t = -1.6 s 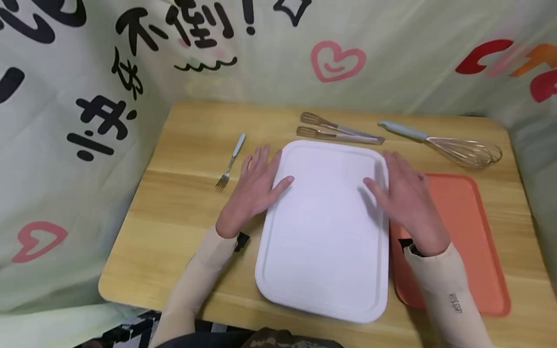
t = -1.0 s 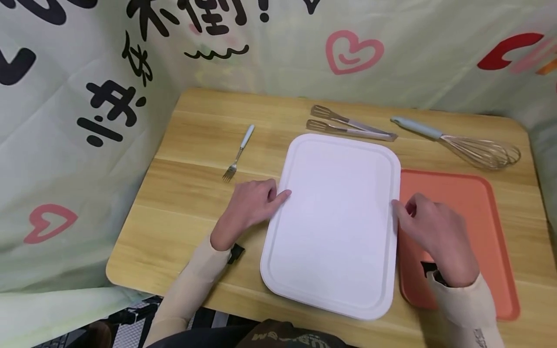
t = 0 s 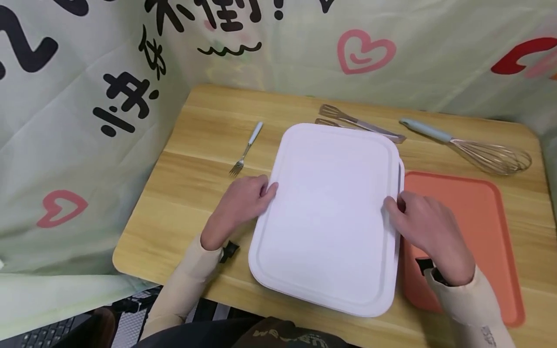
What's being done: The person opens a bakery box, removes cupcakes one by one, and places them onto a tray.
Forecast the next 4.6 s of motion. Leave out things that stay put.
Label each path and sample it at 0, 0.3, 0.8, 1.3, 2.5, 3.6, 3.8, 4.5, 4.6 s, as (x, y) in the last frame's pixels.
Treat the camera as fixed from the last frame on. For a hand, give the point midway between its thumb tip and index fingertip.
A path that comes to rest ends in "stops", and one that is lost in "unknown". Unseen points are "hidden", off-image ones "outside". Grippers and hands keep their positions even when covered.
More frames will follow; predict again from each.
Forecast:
white plastic box lid: (328, 214) (295, 192) (238, 186) (204, 205) (200, 220) stops
left hand: (272, 193) (236, 189) (180, 203) (151, 226) (155, 245) (233, 187) (273, 181) (299, 172) (300, 171)
right hand: (407, 209) (366, 176) (288, 149) (243, 161) (231, 187) (262, 160) (285, 163) (319, 217) (318, 219)

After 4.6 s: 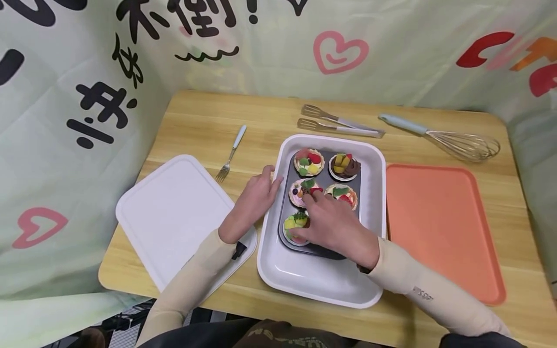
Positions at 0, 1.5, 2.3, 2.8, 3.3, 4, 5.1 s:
yellow and green fruit cupcake: (298, 229) (301, 222) (304, 217) (323, 203) (353, 187) (413, 168) (408, 172)
right hand: (302, 219) (305, 225) (308, 221) (327, 204) (359, 187) (416, 168) (412, 170)

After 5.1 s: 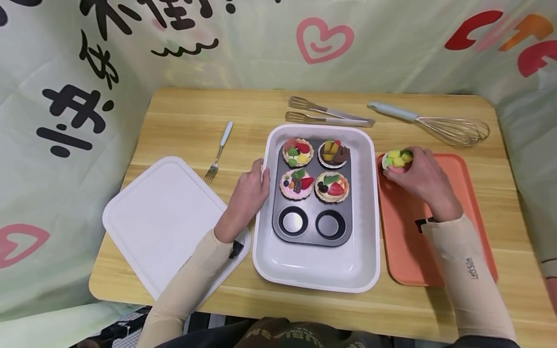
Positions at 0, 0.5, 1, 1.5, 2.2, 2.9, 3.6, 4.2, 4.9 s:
cream cupcake with strawberry and dark berries: (332, 187) (332, 187) (332, 187) (332, 187) (332, 187) (330, 186) (331, 184) (333, 182) (339, 176)
right hand: (403, 160) (401, 162) (412, 143) (360, 158) (333, 181) (335, 185) (336, 185) (337, 185) (345, 177)

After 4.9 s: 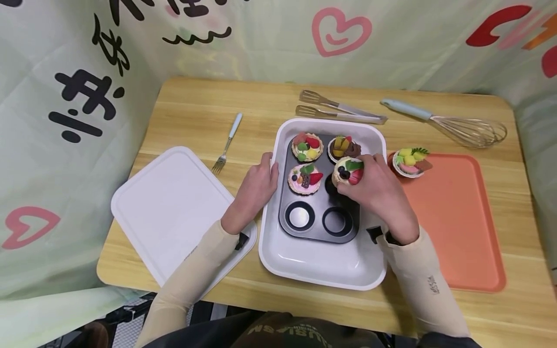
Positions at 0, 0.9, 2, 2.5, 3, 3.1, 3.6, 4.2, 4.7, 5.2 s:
cream cupcake with strawberry and dark berries: (350, 173) (426, 157) (467, 157) (467, 160) stops
right hand: (355, 174) (425, 158) (464, 160) (471, 163) (473, 160) (473, 159) (481, 153) (450, 134) (373, 128) (325, 147)

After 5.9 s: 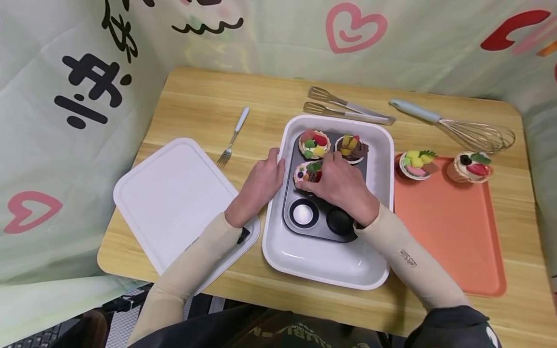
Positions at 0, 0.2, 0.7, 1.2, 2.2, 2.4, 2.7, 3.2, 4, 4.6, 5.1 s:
pink frosted berry cupcake: (310, 176) (310, 176) (310, 176) (311, 175) (326, 162) (343, 156) (383, 152) (437, 163) (434, 190) (430, 205) (431, 208)
right hand: (318, 173) (317, 174) (315, 173) (318, 175) (333, 164) (348, 161) (387, 154) (434, 171) (431, 193) (427, 212) (431, 216)

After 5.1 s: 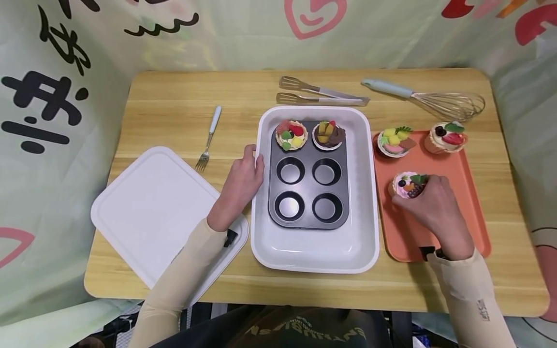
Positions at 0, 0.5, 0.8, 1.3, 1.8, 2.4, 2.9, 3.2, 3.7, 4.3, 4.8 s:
chocolate cupcake with yellow slices: (328, 135) (328, 135) (328, 135) (328, 135) (328, 135) (328, 135) (327, 136) (327, 136) (327, 135) (329, 132) (343, 126)
right hand: (411, 193) (415, 191) (421, 182) (400, 143) (354, 112) (326, 128) (327, 137) (328, 139) (328, 138) (329, 137) (343, 125)

